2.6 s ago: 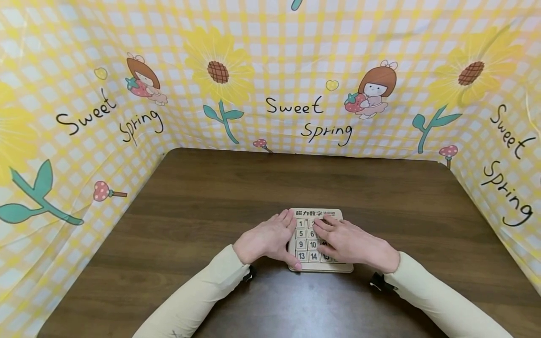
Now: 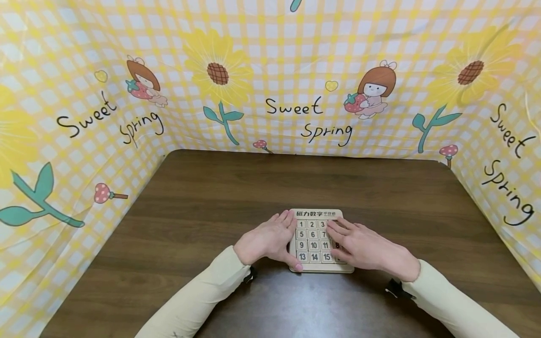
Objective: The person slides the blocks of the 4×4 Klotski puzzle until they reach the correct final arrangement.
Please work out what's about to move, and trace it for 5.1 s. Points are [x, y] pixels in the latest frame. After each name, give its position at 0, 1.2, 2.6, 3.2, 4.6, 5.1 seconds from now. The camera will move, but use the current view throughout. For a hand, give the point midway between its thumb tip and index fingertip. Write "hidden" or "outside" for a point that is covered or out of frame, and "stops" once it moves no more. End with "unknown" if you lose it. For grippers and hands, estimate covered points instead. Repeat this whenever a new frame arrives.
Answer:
right hand: [320, 238] [325, 246] [328, 253] [327, 254] [331, 274] unknown

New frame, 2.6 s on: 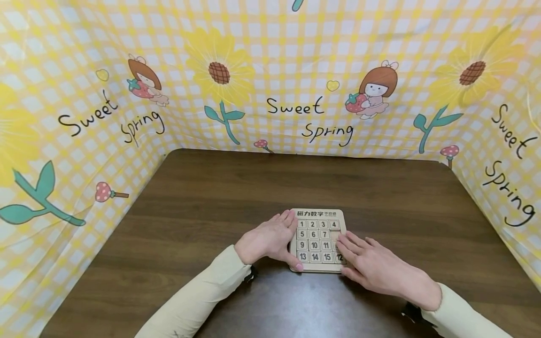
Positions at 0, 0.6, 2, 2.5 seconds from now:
wooden number 8 tile: [337, 245] [337, 243] [336, 234] [336, 234]
right hand: [328, 253] [328, 254] [331, 274] unknown

